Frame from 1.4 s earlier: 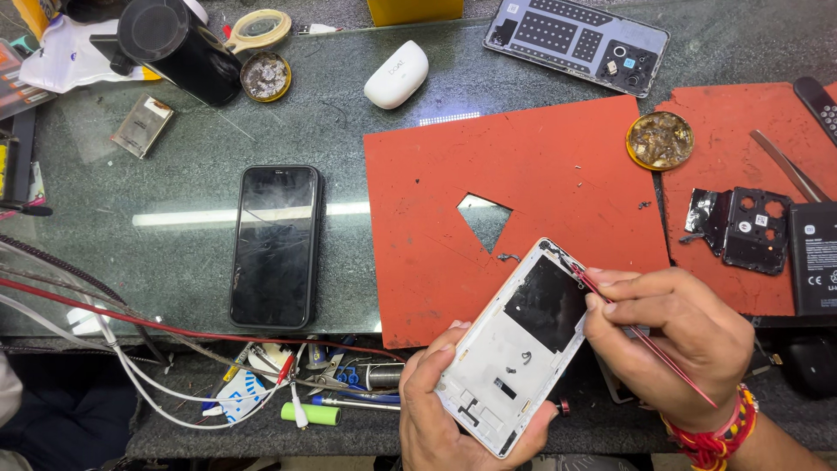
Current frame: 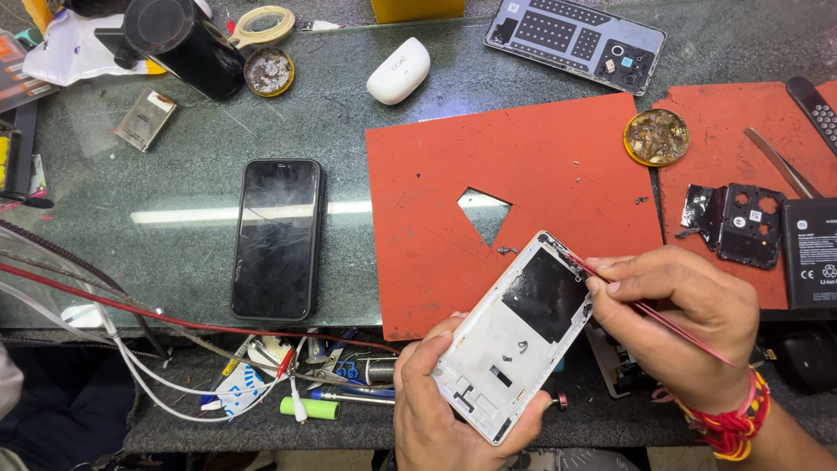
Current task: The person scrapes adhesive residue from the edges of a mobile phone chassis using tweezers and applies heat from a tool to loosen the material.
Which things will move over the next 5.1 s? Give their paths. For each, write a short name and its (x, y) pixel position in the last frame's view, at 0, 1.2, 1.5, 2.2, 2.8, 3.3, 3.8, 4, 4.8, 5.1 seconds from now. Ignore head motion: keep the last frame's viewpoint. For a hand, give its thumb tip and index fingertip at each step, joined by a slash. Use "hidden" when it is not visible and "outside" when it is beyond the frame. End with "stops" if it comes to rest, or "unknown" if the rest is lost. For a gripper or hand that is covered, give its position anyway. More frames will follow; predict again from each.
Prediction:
red tweezers: (651, 311) (664, 301) (646, 300) (625, 309) (637, 308) (613, 314) (609, 311) (624, 294) (580, 232) (575, 225)
right hand: (597, 290)/(616, 289) (623, 274)/(642, 280) (604, 274)/(624, 268) (569, 277)/(594, 285) (581, 277)/(605, 288) (562, 284)/(583, 290) (563, 286)/(581, 289) (581, 268)/(600, 273) (569, 256)/(545, 234) (553, 236)/(554, 227)

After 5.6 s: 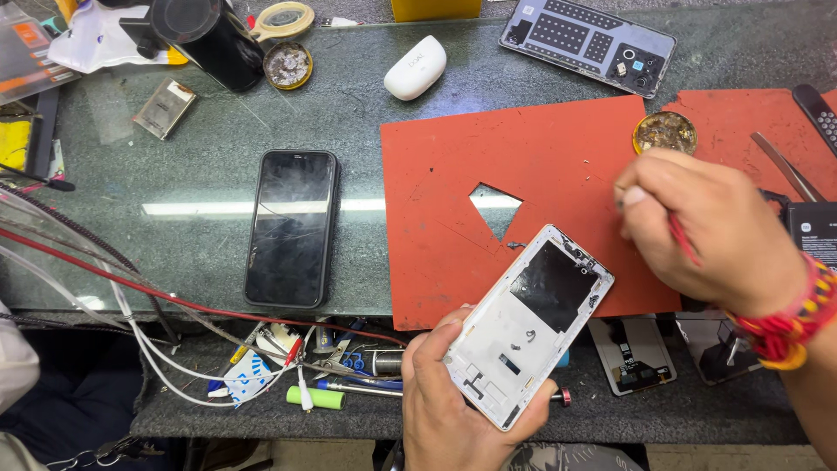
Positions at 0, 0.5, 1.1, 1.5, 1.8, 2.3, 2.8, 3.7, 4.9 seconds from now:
red tweezers: (675, 228) (724, 290) (698, 335) (640, 299) (659, 277) (762, 291) (689, 311) (670, 329) (650, 335)
right hand: (633, 195)/(628, 204) (733, 261)/(690, 282) (657, 288)/(637, 286) (596, 288)/(604, 270) (622, 251)/(629, 250) (713, 225)/(693, 233) (632, 287)/(648, 278) (614, 294)/(639, 295) (599, 292)/(623, 296)

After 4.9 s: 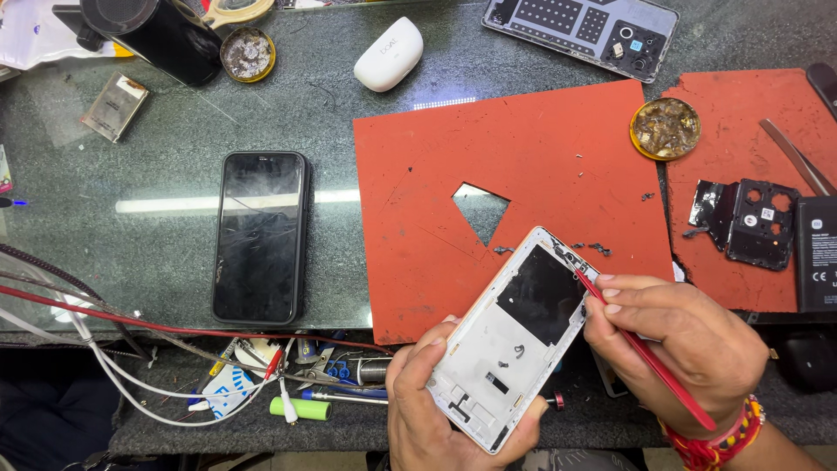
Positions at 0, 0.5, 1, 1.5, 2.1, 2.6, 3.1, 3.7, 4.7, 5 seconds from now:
red tweezers: (643, 349) (625, 339) (639, 332) (654, 342) (630, 338) (639, 329) (639, 335) (629, 324) (653, 268) (610, 272)
right hand: (590, 301)/(615, 307) (578, 303)/(605, 305) (597, 297)/(624, 300) (601, 296)/(622, 299) (577, 299)/(604, 301) (597, 294)/(620, 294) (590, 294)/(614, 294) (584, 287)/(610, 288) (614, 243)/(596, 229) (547, 263)/(556, 242)

